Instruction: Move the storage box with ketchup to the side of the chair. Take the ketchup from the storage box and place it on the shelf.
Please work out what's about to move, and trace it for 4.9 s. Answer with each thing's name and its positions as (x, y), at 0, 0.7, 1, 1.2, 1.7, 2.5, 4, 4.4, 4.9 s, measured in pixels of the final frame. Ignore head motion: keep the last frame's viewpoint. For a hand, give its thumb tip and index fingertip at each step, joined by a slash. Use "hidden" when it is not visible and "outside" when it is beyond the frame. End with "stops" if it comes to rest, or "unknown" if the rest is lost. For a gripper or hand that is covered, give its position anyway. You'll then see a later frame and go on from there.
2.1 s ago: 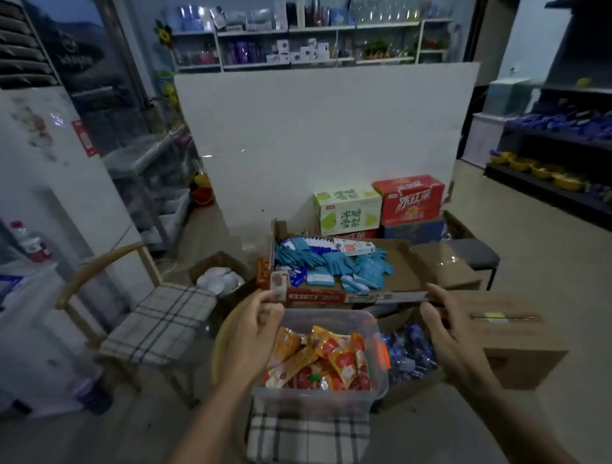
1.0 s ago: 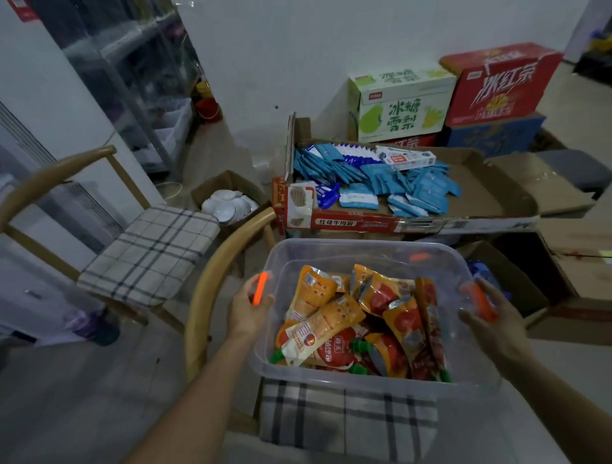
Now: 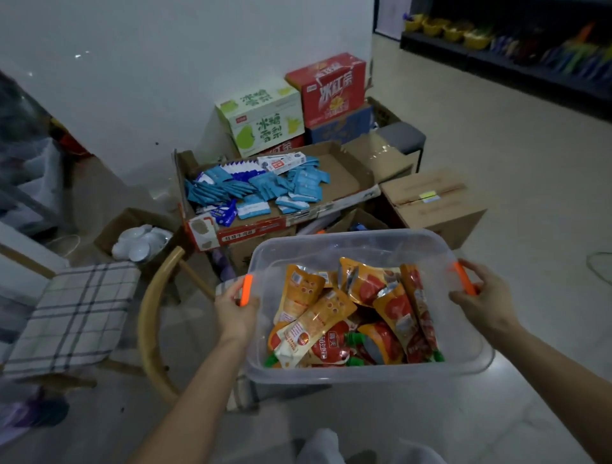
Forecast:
clear plastic storage box with orange latches: (363, 308) (546, 253) (596, 198) outside outside outside outside outside outside
ketchup pouch with green cap: (314, 327) (314, 327) (314, 327) (314, 327) (314, 327) (314, 327) (314, 327) (314, 327) outside
ketchup pouch with green cap: (327, 344) (327, 344) (327, 344) (327, 344) (327, 344) (327, 344) (327, 344) (327, 344) outside
left hand: (255, 294)/(251, 277) (442, 190)/(434, 192) (509, 134)/(503, 141) (535, 119)/(541, 113) outside outside outside outside outside
right hand: (456, 296)/(460, 264) outside outside outside outside outside outside outside outside

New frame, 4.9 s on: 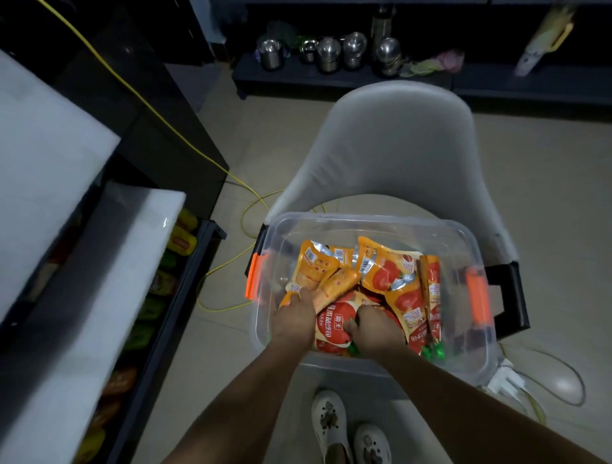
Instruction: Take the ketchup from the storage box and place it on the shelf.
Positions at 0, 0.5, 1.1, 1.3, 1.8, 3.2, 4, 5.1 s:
ketchup pouch with green cap: (330, 290) (301, 294) hidden hidden hidden hidden hidden hidden
ketchup pouch with green cap: (337, 323) (336, 321) outside hidden hidden hidden hidden hidden
left hand: (318, 322)/(305, 292) (291, 274)/(286, 273) outside unknown
right hand: (345, 318)/(357, 315) (361, 296)/(364, 298) (159, 339)/(168, 290) unknown

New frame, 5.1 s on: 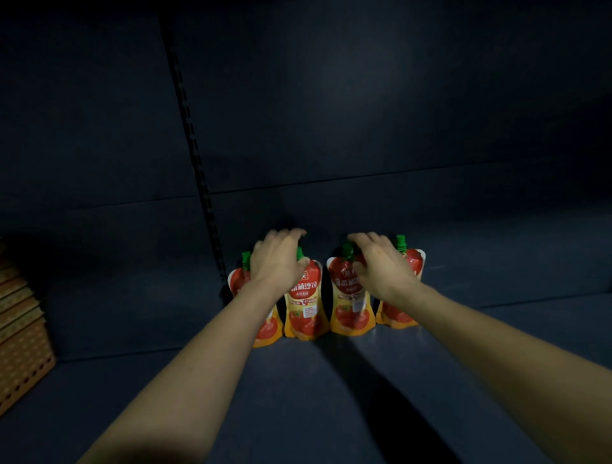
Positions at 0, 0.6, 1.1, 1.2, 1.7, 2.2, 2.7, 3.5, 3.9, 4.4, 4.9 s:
left hand: (307, 255)/(303, 226) outside unknown
right hand: (358, 262)/(351, 232) outside unknown

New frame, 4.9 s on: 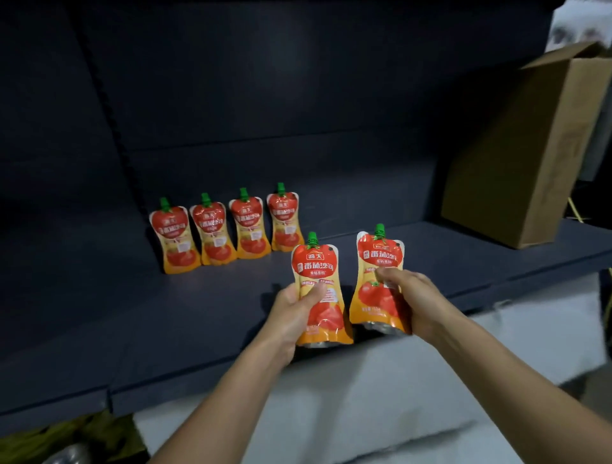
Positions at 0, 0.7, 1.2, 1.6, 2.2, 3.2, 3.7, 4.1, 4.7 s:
ketchup pouch with green cap: (380, 284) (341, 225) (319, 217) stops
ketchup pouch with green cap: (319, 293) (273, 239) (280, 228) (285, 229) (347, 217) (343, 210) stops
left hand: (327, 284)/(327, 285) (280, 233)/(276, 228) (284, 223)/(280, 220) (287, 222)/(285, 221) (329, 202)/(320, 185) (319, 207)/(316, 185) (355, 243)/(342, 215) (475, 337)/(470, 303) outside
right hand: (373, 271)/(372, 277) (335, 228)/(337, 222) (315, 220)/(316, 214) (319, 213)/(325, 207) (348, 234)/(346, 225) (343, 224)/(343, 216) (372, 248)/(380, 227) (495, 348)/(501, 320) outside

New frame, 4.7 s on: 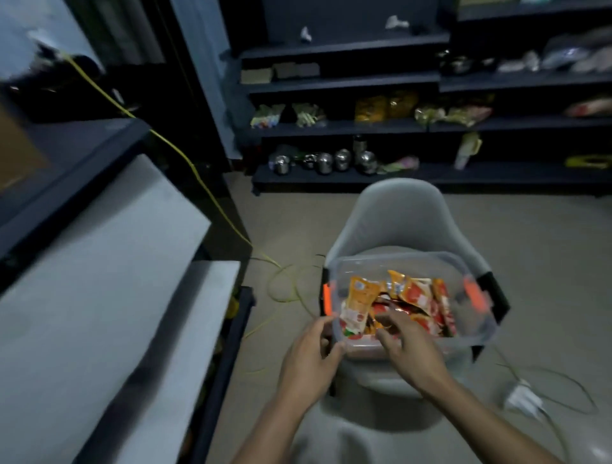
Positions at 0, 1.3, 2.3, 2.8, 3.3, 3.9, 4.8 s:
ketchup pouch with green cap: hidden (418, 299) outside hidden hidden hidden hidden
ketchup pouch with green cap: (359, 303) (370, 295) outside hidden hidden hidden hidden
left hand: (344, 344)/(337, 321) (377, 304)/(369, 303) outside unknown
right hand: (376, 333)/(372, 323) (420, 310)/(413, 285) outside unknown

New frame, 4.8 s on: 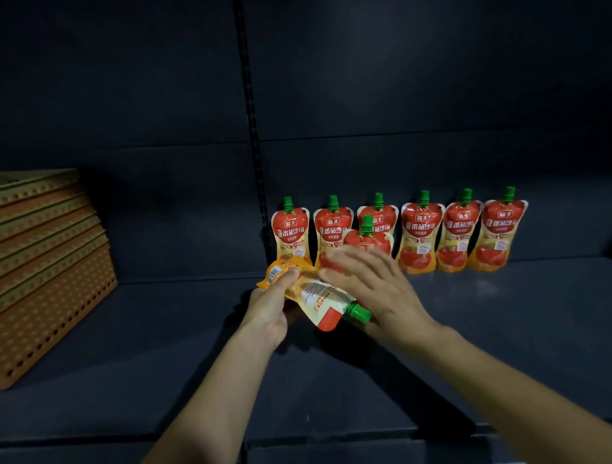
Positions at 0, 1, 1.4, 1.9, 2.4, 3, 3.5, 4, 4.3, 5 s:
ketchup pouch with green cap: (367, 254) (365, 270) (343, 255) (334, 250) (336, 251) (380, 275) hidden hidden hidden hidden
ketchup pouch with green cap: (311, 295) (290, 273) (289, 257) (289, 251) (293, 254) (331, 281) hidden hidden hidden hidden
left hand: (303, 272)/(303, 276) (298, 271)/(291, 246) (296, 256)/(289, 233) (298, 251)/(289, 230) (299, 262)/(278, 249) outside/(509, 439) unknown
right hand: (351, 304)/(324, 269) (361, 272)/(367, 255) (346, 256)/(348, 250) (341, 252)/(341, 243) (347, 271)/(360, 254) outside unknown

